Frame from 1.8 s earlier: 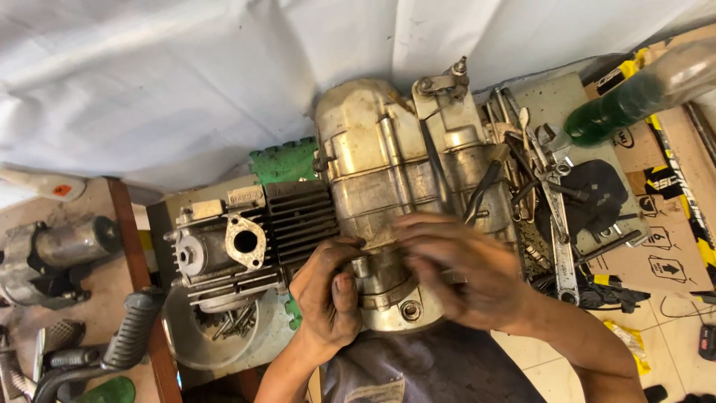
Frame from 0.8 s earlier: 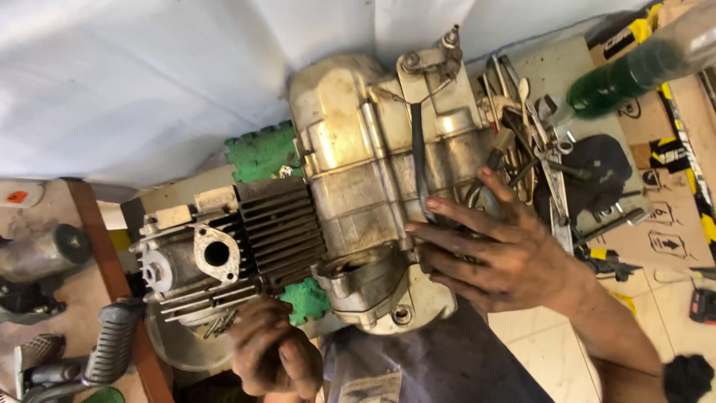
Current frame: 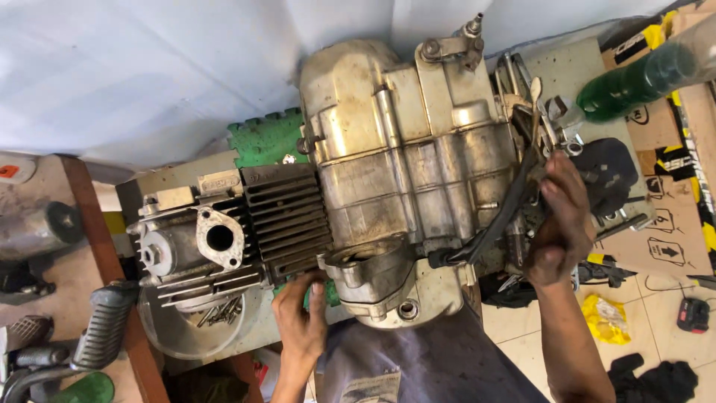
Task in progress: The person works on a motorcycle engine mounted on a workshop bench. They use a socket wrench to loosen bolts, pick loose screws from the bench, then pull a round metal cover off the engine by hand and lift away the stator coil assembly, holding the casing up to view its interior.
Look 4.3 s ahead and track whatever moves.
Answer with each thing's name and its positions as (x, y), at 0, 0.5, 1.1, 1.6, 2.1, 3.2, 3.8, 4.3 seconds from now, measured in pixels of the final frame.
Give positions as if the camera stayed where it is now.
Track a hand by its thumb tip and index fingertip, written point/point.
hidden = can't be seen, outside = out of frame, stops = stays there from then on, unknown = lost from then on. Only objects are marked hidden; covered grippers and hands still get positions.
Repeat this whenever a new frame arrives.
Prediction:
round metal Honda stator cover with wires: (414, 300) (414, 300) (411, 303) (408, 303) (407, 304) (402, 302) (392, 314) (407, 303)
left hand: (320, 286)/(314, 277) (323, 267)/(329, 268) (331, 272)/(338, 255) (330, 297)/(350, 267) (318, 311)/(315, 298) (338, 362)/(301, 315) (363, 344)/(328, 312) (383, 341)/(316, 312)
right hand: (555, 259)/(544, 183) (533, 232)/(527, 149) (484, 279)/(485, 267) (467, 290)/(462, 273) (459, 285)/(460, 284) (452, 313)/(443, 315) (426, 332)/(412, 312) (404, 335)/(460, 271)

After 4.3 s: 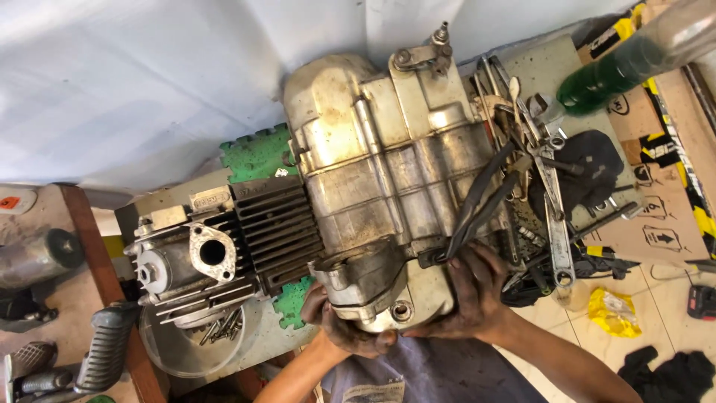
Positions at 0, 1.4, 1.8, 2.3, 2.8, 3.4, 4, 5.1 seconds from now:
round metal Honda stator cover with wires: (405, 301) (407, 302) (409, 301) (409, 302) (419, 303) (420, 300) (422, 296) (422, 304)
left hand: (382, 340)/(314, 314) (383, 327)/(341, 321) (391, 314)/(377, 324) (378, 322)/(361, 323) (388, 334)/(331, 283) (397, 347)/(331, 279) (396, 326)/(340, 273) (375, 325)/(349, 269)
right hand: (402, 332)/(450, 263) (457, 307)/(472, 250) (436, 309)/(456, 272) (459, 272)/(467, 271) (465, 286)/(466, 239) (477, 282)/(483, 246) (478, 286)/(492, 251) (476, 289)/(480, 258)

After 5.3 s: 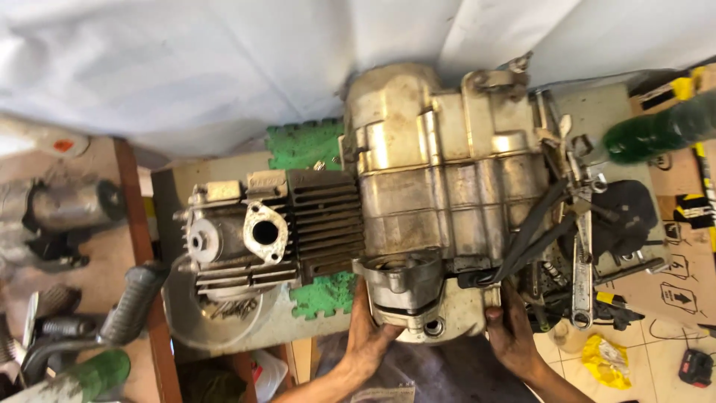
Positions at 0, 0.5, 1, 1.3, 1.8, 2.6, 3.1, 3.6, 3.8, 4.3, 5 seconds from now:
round metal Honda stator cover with wires: (437, 317) (440, 319) (441, 325) (439, 319) (440, 329) (436, 322) (431, 325) (429, 322) (424, 317) (415, 309) (410, 308)
left hand: (397, 329)/(364, 273) (397, 331)/(375, 271) (408, 331)/(378, 274) (406, 336)/(385, 284) (395, 335)/(373, 287) (375, 304)/(379, 292) (373, 309)/(366, 287) (367, 311)/(374, 292) (381, 316)/(381, 285) (428, 355)/(423, 346) (411, 339)/(403, 332)
right hand: (491, 309)/(503, 278) (491, 316)/(509, 301) (489, 322)/(502, 293) (486, 319)/(504, 301) (489, 325)/(499, 295) (489, 310)/(501, 283) (461, 318)/(470, 298) (492, 304)/(508, 309) (489, 284)/(492, 286) (477, 292)/(476, 275) (482, 281)/(474, 270)

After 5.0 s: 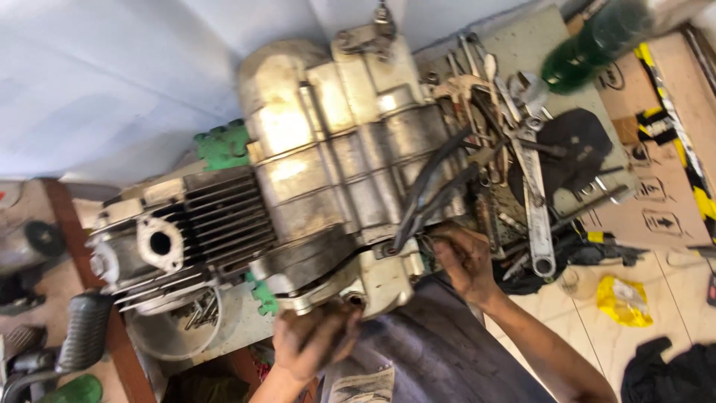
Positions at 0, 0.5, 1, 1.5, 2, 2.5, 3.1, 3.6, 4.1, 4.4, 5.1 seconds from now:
round metal Honda stator cover with wires: (365, 288) (380, 289) (403, 284) (401, 283) (394, 276) (372, 288) (375, 299) (368, 297) (389, 291) (372, 270) (399, 272)
left hand: (360, 317)/(343, 312) (318, 301)/(298, 270) (319, 288)/(339, 258) (319, 281)/(324, 256) (314, 285)/(318, 257) (315, 284)/(325, 256) (310, 274)/(328, 249) (308, 273)/(336, 257) (320, 280)/(319, 270) (282, 302)/(249, 258) (335, 237)/(288, 208)
right hand: (441, 247)/(434, 238) (439, 259)/(438, 235) (430, 273)/(456, 234) (430, 261)/(452, 233) (436, 263)/(438, 261) (326, 317)/(287, 213) (324, 312)/(303, 230) (324, 302)/(293, 225) (443, 233)/(449, 224) (447, 240)/(443, 228) (433, 293)/(449, 247)

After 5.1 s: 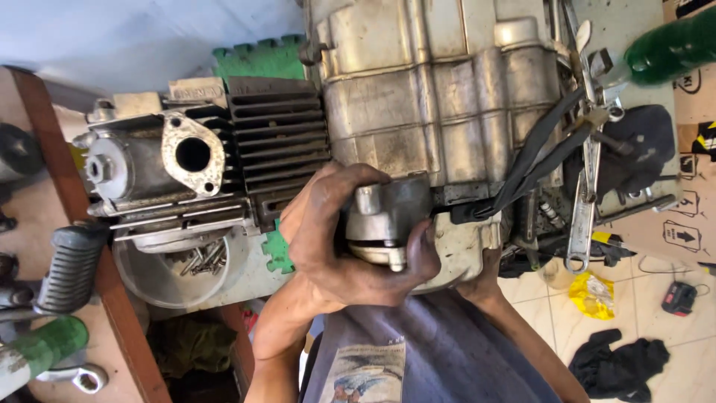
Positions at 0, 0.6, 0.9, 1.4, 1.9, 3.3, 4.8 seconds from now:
round metal Honda stator cover with wires: (434, 254) (428, 250) (427, 253) (412, 257) (407, 256) (405, 265) (414, 301)
left hand: (417, 218)/(368, 169) (395, 220)/(355, 166) (405, 228)/(363, 173) (399, 274)/(321, 250) (380, 265)/(314, 243) (374, 286)/(328, 248) (381, 323)/(355, 304)
right hand: (441, 271)/(472, 228) (442, 280)/(471, 201) (465, 280)/(486, 206) (453, 264)/(472, 205) (438, 279)/(449, 219) (452, 260)/(445, 249) (481, 287)/(475, 237)

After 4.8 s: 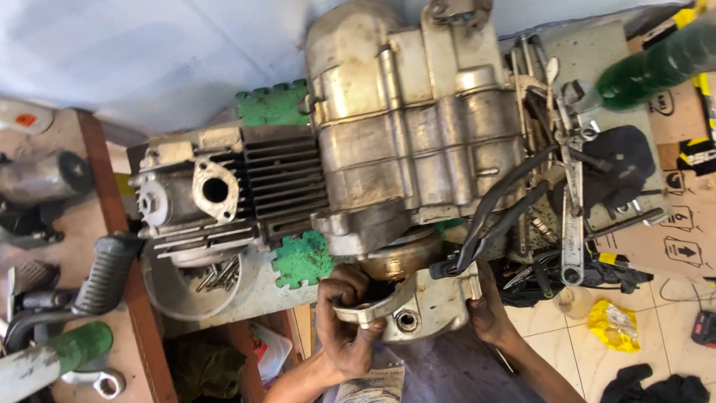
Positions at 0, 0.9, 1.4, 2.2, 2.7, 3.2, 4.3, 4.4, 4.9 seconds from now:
round metal Honda stator cover with wires: (413, 309) (445, 315) (426, 297) (385, 159) (380, 132) (395, 187) (331, 160) (329, 156) (323, 219)
left hand: (377, 314)/(356, 299) (389, 326)/(375, 292) outside/(307, 268) (173, 200)/(189, 45) (244, 175)/(219, 38) (244, 373)/(148, 116) (291, 308)/(151, 159) (283, 303)/(195, 148) (204, 348)/(171, 226)
right hand: (478, 301)/(472, 257) (515, 297)/(499, 253) (583, 278)/(538, 239) (644, 64)/(436, 103) (464, 116)/(448, 96) (429, 313)/(595, 118) (367, 335)/(348, 379) (372, 354)/(345, 390) (643, 296)/(547, 40)

